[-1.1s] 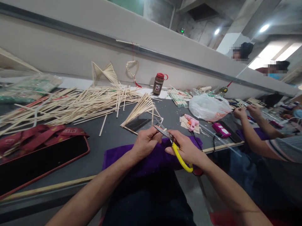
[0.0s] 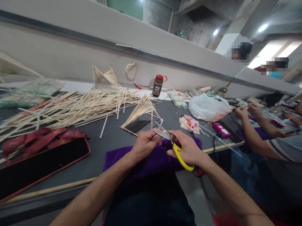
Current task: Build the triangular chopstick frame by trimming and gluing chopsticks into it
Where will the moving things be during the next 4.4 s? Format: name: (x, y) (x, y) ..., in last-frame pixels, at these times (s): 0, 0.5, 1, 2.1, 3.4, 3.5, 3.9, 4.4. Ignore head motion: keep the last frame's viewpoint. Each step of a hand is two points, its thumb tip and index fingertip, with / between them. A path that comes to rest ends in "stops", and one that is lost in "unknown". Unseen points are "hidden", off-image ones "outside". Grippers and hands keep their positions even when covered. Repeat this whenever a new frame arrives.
short chopstick piece: (163, 132) (162, 131) (163, 133) (162, 131) (162, 125) (163, 127) (163, 128) (164, 134)
left hand: (160, 136)/(161, 144) (160, 136)/(159, 147) (162, 138)/(158, 150) (160, 137)/(158, 149) (158, 130)/(158, 134) (159, 131)/(159, 137) (161, 133)/(159, 144) (163, 138)/(160, 148)
right hand: (169, 152)/(168, 134) (166, 153)/(164, 130) (171, 148)/(164, 135) (168, 147)/(171, 133) (167, 143)/(169, 134) (166, 145)/(169, 135) (170, 147)/(171, 138) (176, 147)/(172, 138)

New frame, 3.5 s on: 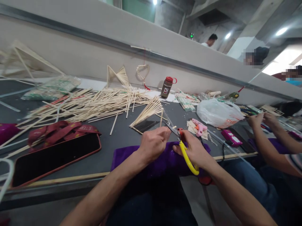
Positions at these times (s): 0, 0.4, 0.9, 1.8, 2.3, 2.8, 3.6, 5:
scissors with yellow and red handles: (180, 140) (181, 142) (182, 145) (180, 141) (180, 141) (182, 144) (179, 144) (178, 147)
short chopstick piece: (173, 128) (173, 130) (174, 136) (170, 131) (170, 131) (173, 135) (170, 134) (169, 137)
left hand: (169, 132)/(168, 138) (171, 135)/(168, 145) (174, 140)/(170, 149) (169, 139)/(167, 148) (168, 137)/(165, 147) (174, 142)/(163, 150) (170, 142)/(168, 145) (167, 140)/(166, 149)
right hand: (175, 147)/(178, 138) (179, 149)/(180, 140) (185, 150)/(181, 141) (180, 147)/(180, 136) (180, 149)/(182, 136) (180, 153)/(181, 139) (180, 151)/(181, 141) (175, 155)/(177, 145)

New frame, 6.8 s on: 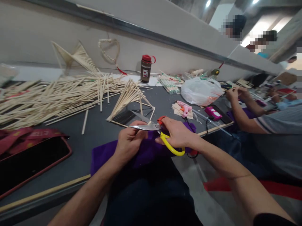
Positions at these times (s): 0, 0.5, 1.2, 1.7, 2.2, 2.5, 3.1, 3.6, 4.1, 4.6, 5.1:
scissors with yellow and red handles: (160, 131) (160, 133) (161, 133) (161, 133) (161, 133) (161, 134) (163, 134) (165, 135) (167, 139) (168, 145) (170, 149)
short chopstick piece: (149, 124) (149, 126) (151, 126) (151, 126) (150, 126) (151, 126) (152, 129) (153, 127) (155, 133) (155, 139) (157, 145)
left hand: (147, 129)/(147, 135) (146, 130)/(149, 134) (147, 131)/(146, 144) (147, 132)/(146, 143) (149, 130)/(151, 137) (150, 130)/(151, 136) (152, 133)/(152, 138) (149, 134)/(154, 133) (155, 139)/(157, 145) (152, 147)/(155, 154) (157, 153)/(164, 154)
right hand: (157, 140)/(160, 127) (156, 147)/(161, 129) (156, 145)/(161, 131) (164, 140)/(163, 133) (160, 141)/(162, 132) (160, 141)/(161, 132) (160, 141)/(160, 131) (161, 144)/(165, 133) (162, 151)/(165, 137) (163, 157)/(166, 145) (170, 157)/(169, 147)

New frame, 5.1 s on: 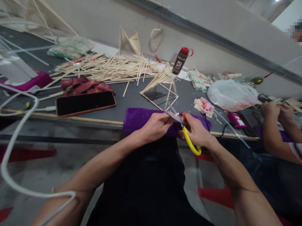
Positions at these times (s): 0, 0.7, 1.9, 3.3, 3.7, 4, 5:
scissors with yellow and red handles: (183, 126) (190, 126) (190, 123) (187, 120) (190, 122) (190, 123) (197, 121)
short chopstick piece: (176, 115) (182, 115) (184, 111) (181, 109) (185, 111) (185, 110) (193, 110)
left hand: (174, 120)/(178, 124) (180, 118)/(179, 120) (180, 114)/(180, 121) (179, 114)/(180, 115) (182, 116)/(182, 121) (180, 114)/(175, 124) (192, 111)/(186, 119)
right hand: (181, 133)/(183, 124) (181, 132)/(186, 122) (181, 130)/(187, 120) (180, 128)/(185, 117) (181, 132)/(186, 118) (182, 130)/(187, 120) (192, 126)/(194, 119)

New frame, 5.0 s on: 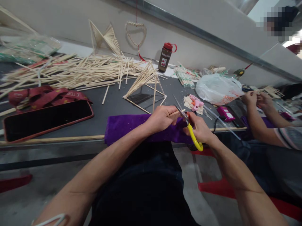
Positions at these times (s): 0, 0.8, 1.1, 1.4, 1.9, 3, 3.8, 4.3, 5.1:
scissors with yellow and red handles: (188, 122) (180, 122) (180, 124) (178, 124) (180, 126) (179, 126) (183, 125) (185, 122) (181, 127)
short chopstick piece: (182, 112) (174, 112) (172, 115) (171, 114) (173, 115) (172, 117) (177, 114) (180, 112) (175, 117)
left hand: (181, 114)/(176, 122) (169, 119)/(170, 120) (168, 122)/(171, 122) (167, 119)/(163, 131) (169, 120)/(164, 130) (168, 122)/(171, 127) (176, 118)/(169, 129) (179, 117)/(179, 118) (171, 122)/(169, 133)
right hand: (184, 129)/(184, 121) (174, 133)/(178, 118) (174, 135)/(178, 121) (173, 135)/(177, 123) (177, 133)/(178, 125) (174, 138)/(177, 122) (180, 132)/(182, 124) (181, 131)/(185, 122) (175, 136)/(179, 123)

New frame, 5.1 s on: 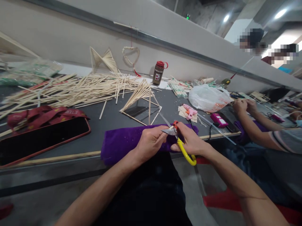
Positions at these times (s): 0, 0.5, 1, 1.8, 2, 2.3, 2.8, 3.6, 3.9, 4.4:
scissors with yellow and red handles: (177, 137) (182, 134) (181, 132) (178, 138) (178, 139) (181, 136) (182, 135) (177, 138) (177, 139) (177, 141)
short chopstick piece: (170, 128) (175, 125) (176, 123) (171, 130) (171, 130) (173, 127) (176, 127) (170, 131) (169, 131) (168, 134)
left hand: (166, 133)/(166, 144) (173, 130)/(169, 139) (173, 127)/(174, 129) (167, 135)/(167, 143) (167, 134)/(165, 146) (171, 131)/(168, 143) (175, 131)/(174, 132) (170, 137)/(170, 139) (169, 136)/(169, 143) (166, 140)/(164, 150)
right hand: (172, 146)/(175, 133) (179, 142)/(180, 133) (177, 141)/(181, 130) (175, 150)/(177, 135) (175, 148)/(177, 136) (179, 145)/(179, 135) (180, 144)/(181, 134) (175, 151)/(177, 136) (175, 152)/(175, 136) (175, 156)/(175, 138)

